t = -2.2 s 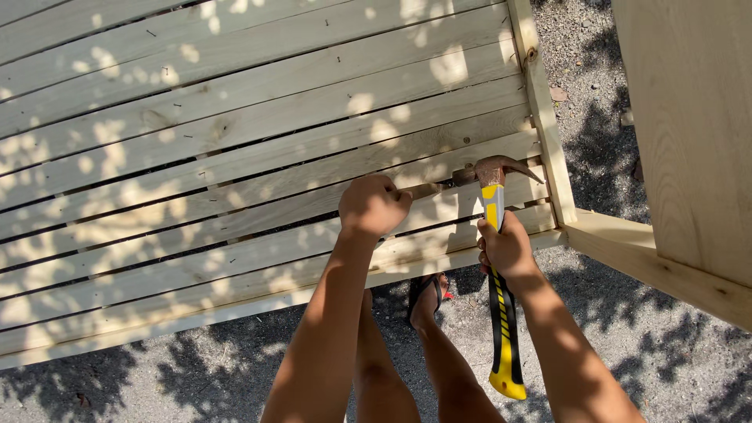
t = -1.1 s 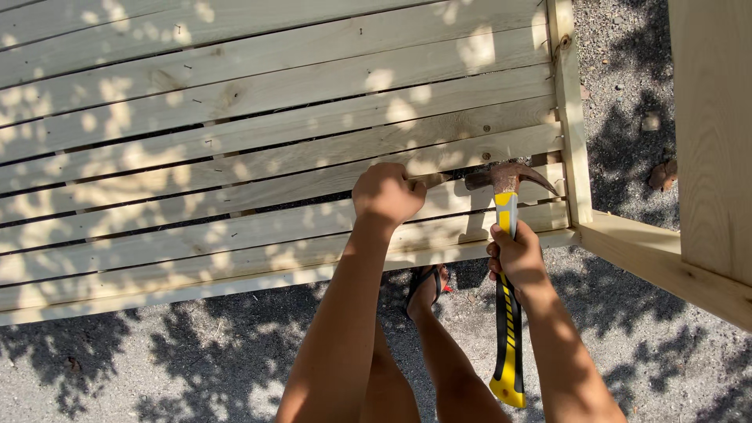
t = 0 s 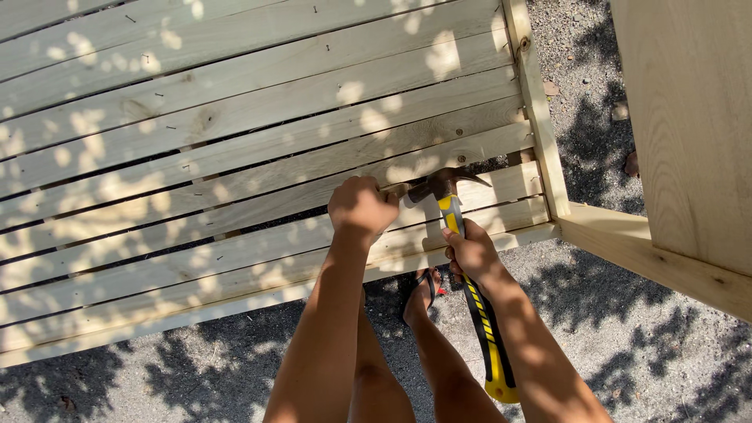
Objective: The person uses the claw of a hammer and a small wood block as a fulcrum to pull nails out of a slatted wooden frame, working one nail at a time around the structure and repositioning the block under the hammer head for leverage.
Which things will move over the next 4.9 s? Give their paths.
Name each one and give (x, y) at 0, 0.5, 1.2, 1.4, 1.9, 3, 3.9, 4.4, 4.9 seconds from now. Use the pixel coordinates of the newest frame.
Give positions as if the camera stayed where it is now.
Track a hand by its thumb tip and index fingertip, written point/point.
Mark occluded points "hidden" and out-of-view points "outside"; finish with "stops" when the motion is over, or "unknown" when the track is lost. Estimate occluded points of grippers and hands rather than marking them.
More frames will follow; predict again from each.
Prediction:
yellow and black claw hammer: (466, 263) (463, 260) (525, 281) (543, 260) (552, 244) (564, 261) (547, 250) (537, 260) (530, 256)
pointed wooden wedge stick: (391, 192) (392, 192) (392, 191) (393, 191) (380, 194) (381, 191) (422, 189) (466, 184) hidden
left hand: (393, 199)/(377, 199) (397, 198)/(375, 201) (395, 188)/(377, 192) (391, 187)/(377, 194) (382, 196)/(365, 201) (380, 189)/(364, 195) (416, 186)/(393, 196) (457, 180)/(428, 207) (517, 169)/(506, 176)
right hand: (444, 229)/(447, 236) (442, 226)/(446, 234) (522, 258)/(520, 265) (537, 240)/(542, 245) (541, 232)/(554, 235) (557, 250)/(564, 252) (537, 231)/(548, 235) (530, 241)/(539, 242) (522, 229)/(534, 232)

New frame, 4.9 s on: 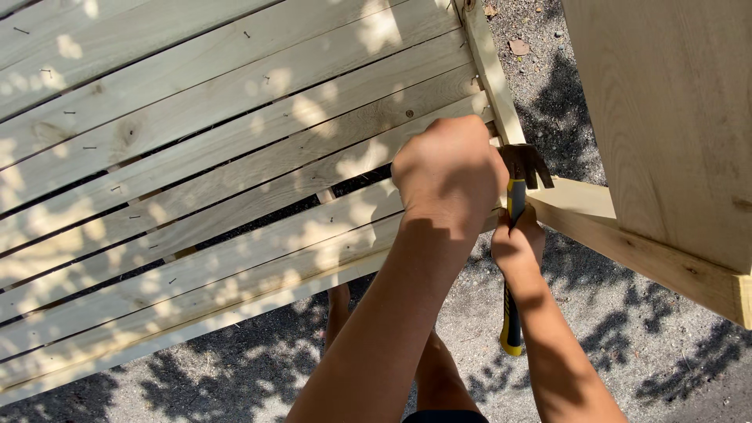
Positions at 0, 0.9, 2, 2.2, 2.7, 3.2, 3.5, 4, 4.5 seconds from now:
yellow and black claw hammer: (515, 233) (515, 234) (487, 264) (473, 256) (452, 228) (442, 245) (443, 242) (447, 241) (458, 228)
pointed wooden wedge stick: hidden hidden (371, 151) (356, 134) (343, 154) (363, 160) (367, 167) stops
pale wooden slat with a knot: (235, 211) (235, 211) (235, 211) (195, 228) (198, 234) (181, 237) (190, 236) (195, 233) (200, 231)
left hand: (480, 148)/(469, 158) (464, 135)/(458, 136) (348, 160)/(347, 155) (325, 137)/(324, 138) (311, 154)/(313, 160) (342, 163)/(339, 164) (348, 175)/(343, 173) (360, 181)/(351, 177) (356, 178)/(348, 176)
right hand: (504, 205)/(517, 207) (503, 217)/(518, 211) (480, 231)/(479, 239) (470, 223)/(467, 236) (444, 182)/(440, 198) (438, 202)/(431, 219) (435, 200)/(432, 216) (435, 199)/(431, 216) (446, 188)/(442, 207)

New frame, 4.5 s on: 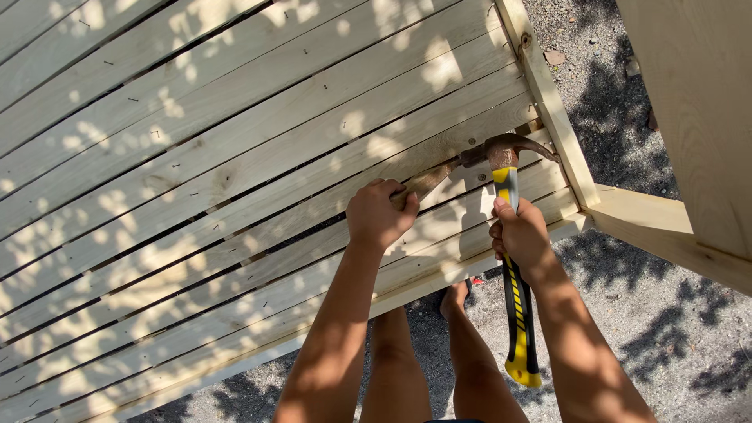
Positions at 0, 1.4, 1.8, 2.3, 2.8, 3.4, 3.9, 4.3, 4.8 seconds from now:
yellow and black claw hammer: (511, 237) (508, 294) (514, 295) (511, 285) (496, 283) (540, 216) (546, 211) (545, 209) (540, 221)
pointed wooden wedge stick: (421, 187) (407, 191) (405, 194) (404, 188) (404, 187) (408, 183) (412, 179) stops
left hand: (412, 197)/(402, 195) (399, 204)/(392, 199) (392, 209)/(383, 207) (395, 197)/(382, 203) (394, 194)/(381, 199) (401, 188)/(386, 193) (407, 182)/(391, 190) (410, 179)/(396, 189) (412, 179)/(397, 187)
right hand: (497, 200)/(493, 218) (499, 259)/(494, 273) (506, 265)/(500, 273) (506, 255)/(503, 262) (489, 254)/(490, 256) (532, 196)/(536, 198) (535, 188)/(543, 194) (535, 184)/(543, 189) (529, 196)/(534, 207)

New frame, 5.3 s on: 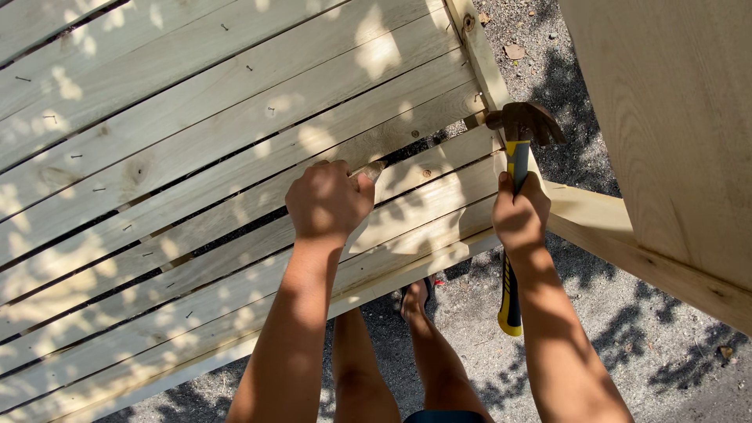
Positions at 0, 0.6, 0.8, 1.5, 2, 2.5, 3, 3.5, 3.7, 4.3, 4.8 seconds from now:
yellow and black claw hammer: (515, 200) (539, 195) (517, 206) (511, 245) (522, 242) (489, 240) (495, 231) (503, 255) (473, 272) (440, 256) (458, 236)
pointed wooden wedge stick: (365, 175) (366, 174) (367, 173) (365, 174) (329, 170) (306, 171) (334, 156) (340, 157) (332, 161) (334, 159) (337, 158)
darker wooden slat with a knot: (210, 227) (210, 227) (210, 227) (210, 227) (210, 227) (210, 227) (210, 227) (205, 240) (175, 251) (171, 249) (192, 245)
left hand: (365, 177)/(345, 185) (365, 177)/(348, 183) (365, 177)/(349, 184) (359, 179)/(341, 188) (307, 171)/(300, 173) (283, 179)/(279, 177) (315, 164)/(310, 169) (327, 164)/(319, 176) (305, 169)/(306, 172) (308, 163)/(308, 167) (309, 160)/(310, 164)
right hand: (505, 174)/(512, 184) (530, 187)/(530, 181) (502, 177)/(512, 188) (504, 220)/(514, 222) (510, 208)/(520, 209) (472, 208)/(484, 215) (474, 205)/(491, 211) (491, 211)/(489, 225) (467, 225)/(462, 241) (441, 213)/(435, 228) (460, 192)/(455, 205)

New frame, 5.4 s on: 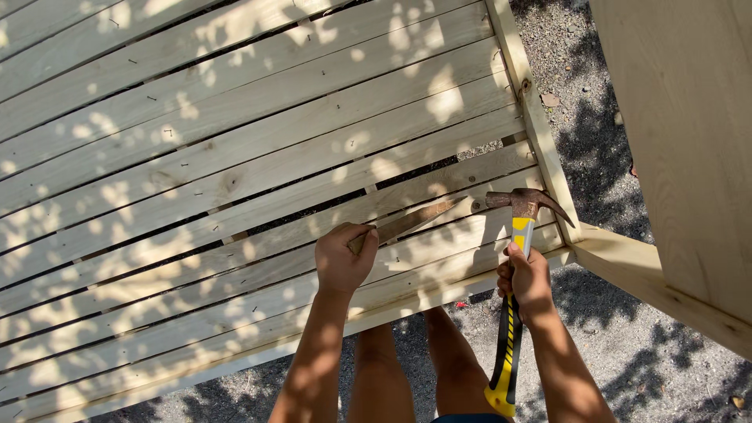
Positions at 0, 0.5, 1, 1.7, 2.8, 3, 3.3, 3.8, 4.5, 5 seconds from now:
yellow and black claw hammer: (516, 282) (502, 270) (503, 268) (529, 280) (537, 256) (535, 253) (540, 254) (537, 259) (524, 258) (525, 260)
left hand: (374, 231)/(374, 228) (381, 241)/(378, 236) (389, 238)/(381, 232) (381, 233)/(365, 223) (395, 227)/(377, 221) (394, 227)/(377, 221) (393, 230)/(374, 223) stops
right hand: (512, 244)/(507, 257) (492, 236)/(491, 247) (491, 233)/(489, 245) (514, 247)/(514, 260) (505, 224)/(519, 239) (503, 221)/(519, 238) (507, 220)/(522, 237) (508, 228)/(520, 245) (494, 227)/(506, 237) (498, 230)/(506, 239)

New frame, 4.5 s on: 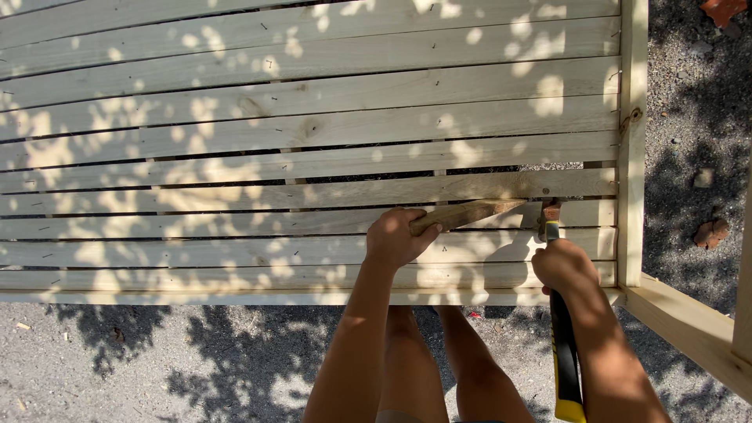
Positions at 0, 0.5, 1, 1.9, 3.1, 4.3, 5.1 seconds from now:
yellow and black claw hammer: (557, 291) (556, 293) (549, 303) (543, 326) (526, 329) (520, 269) (510, 250)
pointed wooden wedge stick: (458, 215) (459, 215) (451, 218) (446, 215) (454, 191) (457, 181) (459, 169)
left hand: (441, 230)/(424, 218) (435, 228)/(419, 216) (425, 227)/(413, 214) (422, 223)/(410, 210) (419, 192)/(412, 192) (435, 183)/(422, 177) (441, 167)/(423, 173)
right hand: (535, 252)/(544, 265) (539, 255)/(542, 267) (533, 258)/(538, 281) (539, 281)/(533, 292) (523, 287)/(523, 293) (521, 233)/(514, 243) (511, 209)/(504, 222)

